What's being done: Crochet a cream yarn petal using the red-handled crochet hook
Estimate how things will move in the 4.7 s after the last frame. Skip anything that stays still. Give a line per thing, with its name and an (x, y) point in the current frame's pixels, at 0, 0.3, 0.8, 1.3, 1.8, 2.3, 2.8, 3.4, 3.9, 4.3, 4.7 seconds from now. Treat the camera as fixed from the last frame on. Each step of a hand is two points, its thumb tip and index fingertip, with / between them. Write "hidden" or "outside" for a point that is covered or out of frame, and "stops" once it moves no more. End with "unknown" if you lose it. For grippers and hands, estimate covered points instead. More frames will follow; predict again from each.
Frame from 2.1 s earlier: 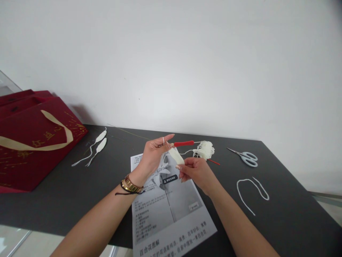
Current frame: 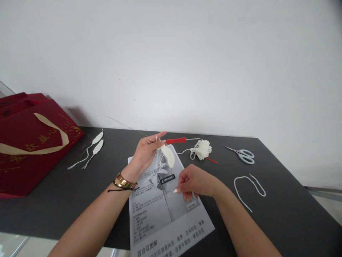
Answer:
red-handled crochet hook: (176, 141) (187, 152) (191, 157) (191, 157) (191, 156) (190, 159) (191, 159) (193, 159) (194, 159) (192, 159) (191, 161)
cream crocheted petal on thin wire: (169, 155) (175, 170) (179, 169) (179, 169) (178, 168) (178, 171) (180, 170) (183, 167) (183, 167) (183, 169) (183, 171)
left hand: (167, 143)/(168, 133) (176, 153)/(179, 143) (180, 155)/(183, 145) (180, 154)/(183, 144) (180, 152)/(182, 143) (177, 158)/(182, 146) (176, 159)/(181, 145) (176, 156)/(181, 145) (175, 159)/(181, 146) (177, 158)/(182, 145) (178, 160)/(184, 148)
right hand: (175, 190)/(185, 193) (184, 154)/(183, 145) (181, 156)/(180, 152) (180, 157)/(180, 152) (179, 157)/(180, 151) (178, 159)/(178, 154) (178, 160)/(179, 155) (180, 159)/(181, 154) (181, 159)/(182, 154) (180, 160)/(180, 155) (178, 162)/(179, 157)

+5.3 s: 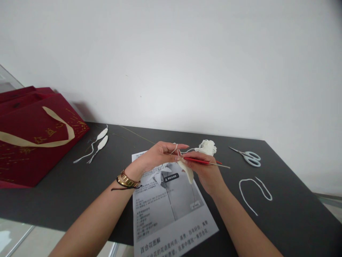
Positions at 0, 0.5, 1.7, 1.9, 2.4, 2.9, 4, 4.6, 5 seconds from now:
red-handled crochet hook: (197, 161) (195, 161) (197, 160) (197, 160) (197, 160) (197, 160) (204, 161) (200, 157) (200, 153)
cream crocheted petal on thin wire: (188, 171) (187, 171) (189, 171) (189, 171) (189, 170) (189, 171) (192, 168) (190, 167) (186, 163)
left hand: (181, 160)/(188, 147) (180, 160)/(187, 147) (182, 160)/(187, 146) (182, 161)/(187, 146) (182, 159)/(188, 146) (183, 160)/(187, 158) (183, 156)/(188, 142) (186, 154)/(186, 135) (186, 154)/(185, 138)
right hand: (183, 161)/(184, 156) (182, 162)/(183, 157) (183, 161)/(184, 156) (183, 161)/(184, 157) (184, 161)/(183, 156) (183, 161)/(183, 157) (189, 159)/(188, 155) (189, 155)/(187, 152) (196, 150)/(195, 149)

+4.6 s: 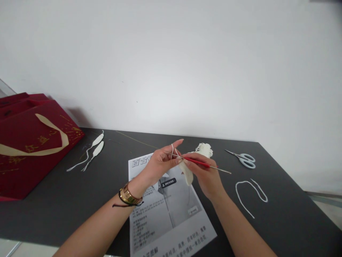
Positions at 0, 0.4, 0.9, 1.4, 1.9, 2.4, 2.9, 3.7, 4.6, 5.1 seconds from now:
red-handled crochet hook: (196, 162) (196, 158) (192, 156) (203, 154) (209, 155) (210, 156) (209, 162) (190, 172) (188, 172) (185, 172)
cream crocheted petal on thin wire: (187, 172) (183, 168) (183, 170) (184, 173) (182, 171) (182, 171) (180, 168) (175, 161) (179, 157) (177, 157)
left hand: (183, 160)/(183, 141) (182, 159)/(182, 143) (183, 160)/(180, 142) (185, 163)/(184, 148) (182, 161)/(182, 157) (181, 160)/(182, 157) (180, 159)/(179, 147) (175, 154)/(170, 142) (174, 153)/(158, 132) (173, 154)/(154, 131)
right hand: (185, 160)/(183, 157) (192, 155)/(191, 154) (194, 153)/(192, 154) (202, 152)/(201, 154) (206, 152)/(205, 154) (207, 153)/(206, 156) (201, 161)/(200, 161) (187, 174)/(180, 168) (186, 180)/(178, 171) (185, 180)/(176, 172)

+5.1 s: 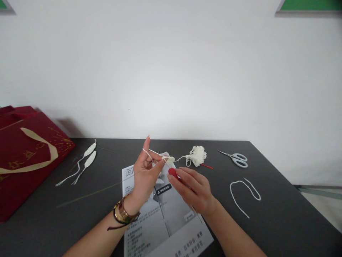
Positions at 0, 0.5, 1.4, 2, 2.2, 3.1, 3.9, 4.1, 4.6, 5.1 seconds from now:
red-handled crochet hook: (177, 177) (183, 174) (189, 171) (193, 168) (194, 168) (192, 172) (189, 177) (188, 178) (185, 175) (181, 181)
cream crocheted petal on thin wire: (169, 162) (170, 162) (173, 157) (173, 162) (172, 162) (172, 161) (175, 157) (175, 157) (175, 157) (169, 161)
left hand: (165, 159)/(146, 138) (165, 159)/(154, 137) (160, 154)/(155, 136) (160, 154)/(156, 138) (160, 155)/(157, 139) (158, 155)/(150, 137) (159, 156)/(150, 138) (157, 154)/(145, 136) (160, 157)/(156, 140) (168, 161)/(148, 137)
right hand: (177, 186)/(169, 178) (183, 177)/(173, 173) (184, 171)/(178, 167) (186, 169)/(182, 167) (187, 168)/(182, 167) (186, 171)/(180, 168) (183, 174)/(177, 170) (183, 176)/(177, 169) (183, 176)/(176, 172) (180, 185)/(172, 174)

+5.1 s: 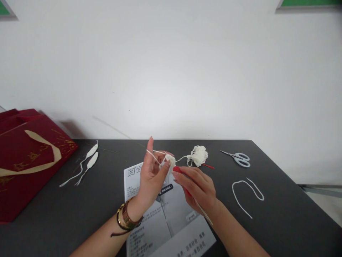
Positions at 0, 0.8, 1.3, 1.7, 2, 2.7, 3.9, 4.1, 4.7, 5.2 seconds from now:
red-handled crochet hook: (183, 182) (204, 171) (209, 168) (210, 169) (210, 172) (208, 170) (191, 161) (186, 163) (192, 162) (189, 163)
cream crocheted petal on thin wire: (170, 162) (171, 168) (172, 182) (171, 190) (170, 195) (167, 194) (175, 173) (170, 167) stops
left hand: (169, 161)/(149, 138) (172, 166)/(158, 139) (174, 173)/(168, 142) (173, 179)/(173, 146) (173, 183)/(176, 149) (171, 183)/(175, 149) (174, 169)/(172, 150) (170, 166)/(161, 146) (170, 166)/(151, 142) (168, 168)/(152, 148)
right hand: (182, 186)/(174, 175) (196, 172)/(193, 170) (202, 168)/(200, 169) (205, 170)/(203, 170) (206, 174)/(204, 175) (204, 173)/(203, 173) (192, 156)/(191, 160) (188, 160)/(187, 161) (193, 157)/(191, 161) (190, 159)/(188, 161)

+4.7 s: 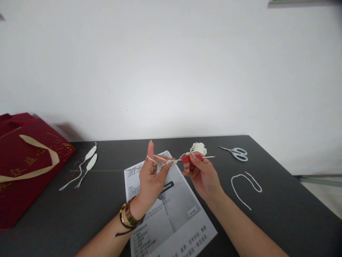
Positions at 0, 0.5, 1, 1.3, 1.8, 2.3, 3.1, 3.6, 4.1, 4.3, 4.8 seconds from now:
red-handled crochet hook: (190, 158) (188, 159) (189, 161) (190, 160) (189, 177) (190, 162) (191, 173) (193, 168) (196, 158) (194, 158) (193, 170)
cream crocheted petal on thin wire: (170, 165) (170, 164) (170, 163) (168, 165) (170, 164) (173, 168) (172, 169) (172, 166) (178, 170) (180, 169) (180, 177)
left hand: (170, 164)/(149, 141) (167, 166)/(151, 146) (167, 161)/(143, 142) (169, 165)/(152, 145) (166, 160)/(152, 140) (172, 164)/(153, 138) (168, 162)/(160, 139) (168, 163)/(153, 138) (174, 165)/(157, 140) (176, 164)/(171, 144) (172, 164)/(173, 154)
right hand: (191, 154)/(189, 158) (188, 155)/(186, 158) (190, 156)/(188, 157) (189, 156)/(186, 158) (184, 178)/(178, 173) (187, 160)/(184, 158) (186, 173)/(182, 166) (187, 167)/(182, 162) (195, 154)/(191, 156) (193, 154)/(190, 156) (189, 169)/(183, 165)

